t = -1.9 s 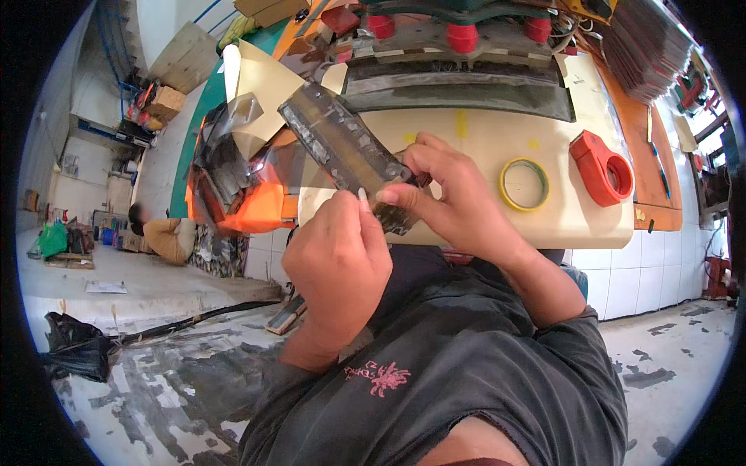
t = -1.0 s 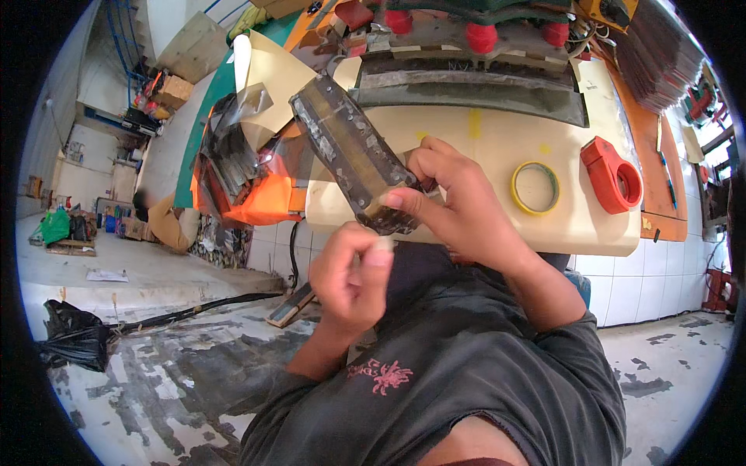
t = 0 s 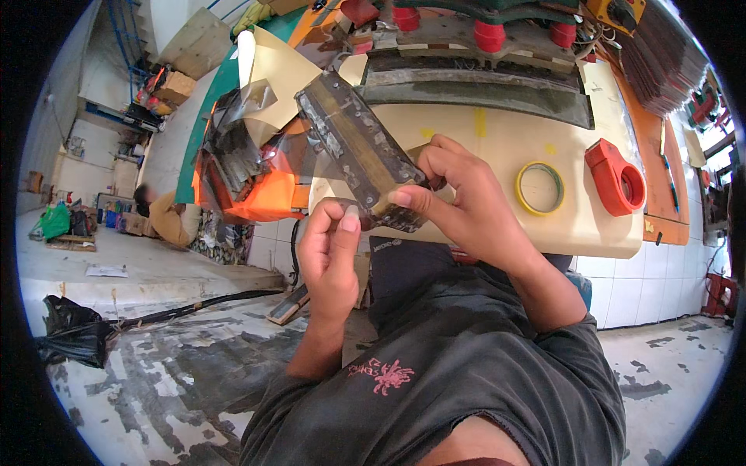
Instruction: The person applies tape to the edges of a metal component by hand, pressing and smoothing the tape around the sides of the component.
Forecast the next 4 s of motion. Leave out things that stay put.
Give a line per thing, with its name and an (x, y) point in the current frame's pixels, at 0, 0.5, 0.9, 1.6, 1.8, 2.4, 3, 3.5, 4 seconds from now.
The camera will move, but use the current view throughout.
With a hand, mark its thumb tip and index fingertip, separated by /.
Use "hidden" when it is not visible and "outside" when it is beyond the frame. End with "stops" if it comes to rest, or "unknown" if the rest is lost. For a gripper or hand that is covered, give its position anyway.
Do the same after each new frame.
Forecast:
left hand: (349, 216)/(355, 222) (364, 211)/(362, 228) (365, 206)/(347, 238) (370, 206)/(359, 223) (367, 210)/(355, 226) (344, 221)/(326, 214) (339, 203)/(352, 199) (374, 207)/(366, 209) (352, 202)/(353, 220)

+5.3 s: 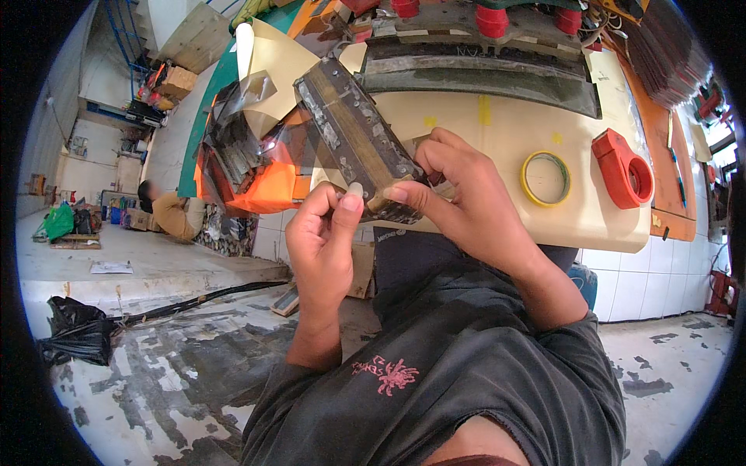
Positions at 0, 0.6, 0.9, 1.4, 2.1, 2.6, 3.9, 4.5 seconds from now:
left hand: (354, 192)/(347, 222) (367, 197)/(355, 215) (354, 194)/(354, 214) (340, 206)/(353, 209) (331, 205)/(329, 197) (361, 204)/(348, 201) (354, 191)/(365, 182) (360, 194)/(335, 230)

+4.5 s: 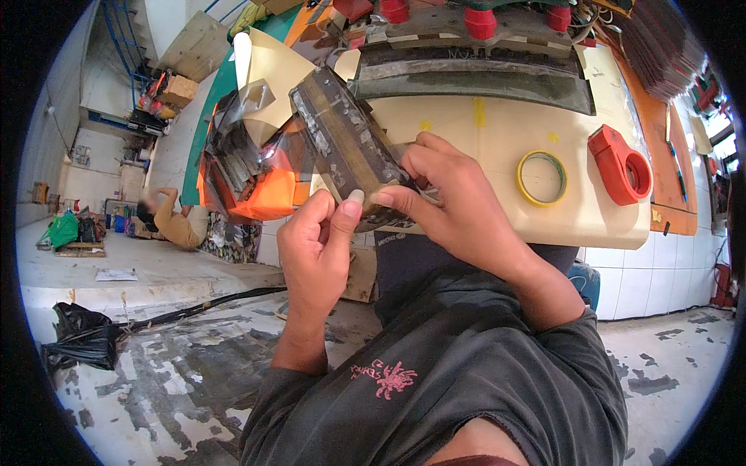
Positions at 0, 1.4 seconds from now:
left hand: (356, 198)/(332, 234) (352, 199)/(348, 222)

